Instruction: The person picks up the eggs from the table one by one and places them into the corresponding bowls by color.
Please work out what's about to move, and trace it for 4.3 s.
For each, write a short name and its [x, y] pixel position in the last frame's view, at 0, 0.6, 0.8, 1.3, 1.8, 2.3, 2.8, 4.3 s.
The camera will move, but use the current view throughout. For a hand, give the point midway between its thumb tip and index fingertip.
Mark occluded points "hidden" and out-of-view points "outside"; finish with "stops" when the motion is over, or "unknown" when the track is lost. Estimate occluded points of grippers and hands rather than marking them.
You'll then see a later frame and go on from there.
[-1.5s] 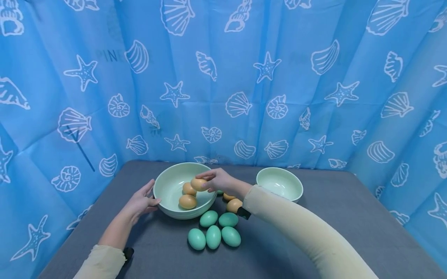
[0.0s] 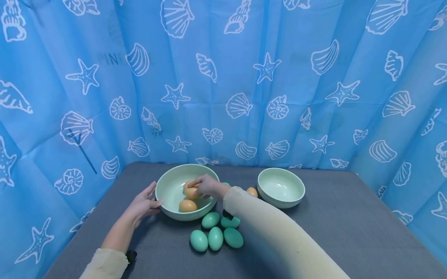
right hand: [195, 192] [194, 196] [193, 196] [197, 192] [205, 189] [224, 183] [246, 184] [254, 198]

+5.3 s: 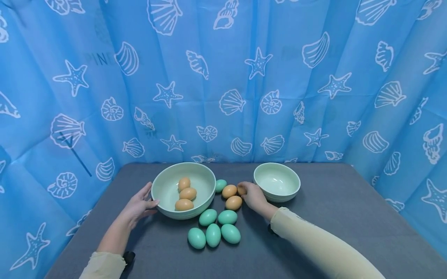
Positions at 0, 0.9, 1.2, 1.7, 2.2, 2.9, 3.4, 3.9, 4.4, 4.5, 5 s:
brown egg: [243, 189] [244, 187] [241, 184] [229, 181] [216, 183] [203, 181] [198, 186] [196, 197] [191, 202] stops
right hand: [244, 192] [247, 187] [245, 184] [234, 179] [222, 179] [209, 175] [201, 181] [197, 190] [192, 196] [193, 197] [196, 195]

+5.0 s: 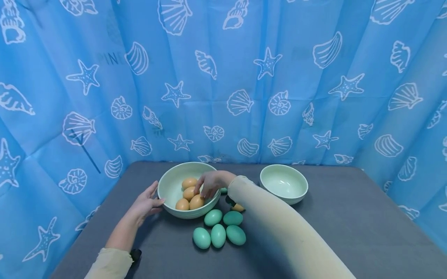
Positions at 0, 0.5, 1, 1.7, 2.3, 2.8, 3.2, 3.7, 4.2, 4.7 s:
right hand: [202, 195] [208, 188] [220, 183] [237, 181] [241, 192] [242, 204] [241, 206] [241, 205] [243, 205] [247, 202]

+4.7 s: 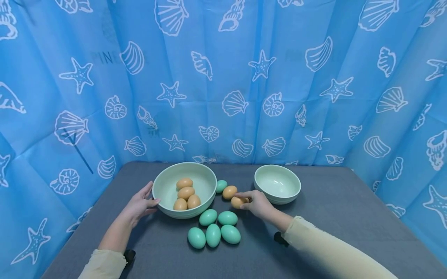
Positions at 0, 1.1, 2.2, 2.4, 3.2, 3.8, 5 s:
brown egg: [239, 201] [230, 195] [204, 190] [203, 190] [195, 197] [194, 201] [191, 205]
right hand: [241, 202] [233, 194] [209, 189] [206, 189] [199, 195] [197, 200] [195, 196]

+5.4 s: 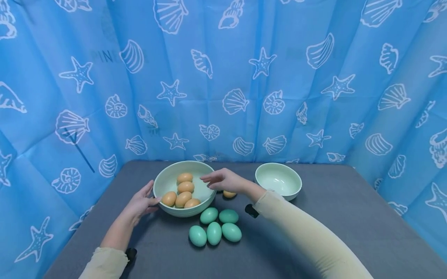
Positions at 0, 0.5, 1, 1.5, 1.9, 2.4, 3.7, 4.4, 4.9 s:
brown egg: [230, 192] [230, 192] [230, 192] [230, 191] [230, 191] [230, 191] [231, 188] [213, 180] [203, 183]
right hand: [210, 183] [228, 181] [232, 186] [233, 190] [233, 190] [234, 190] [235, 187] [217, 178] [207, 182]

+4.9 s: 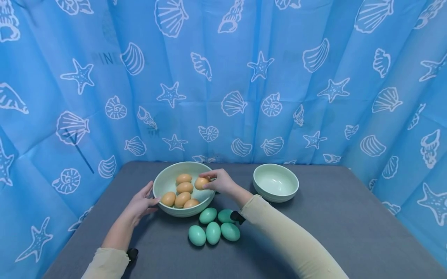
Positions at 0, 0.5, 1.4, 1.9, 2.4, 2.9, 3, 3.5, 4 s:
brown egg: [203, 183] [202, 184] [198, 194] stops
right hand: [206, 182] [203, 183] [198, 192] [200, 188] [234, 170] [279, 169] [286, 170] [301, 176] [300, 178]

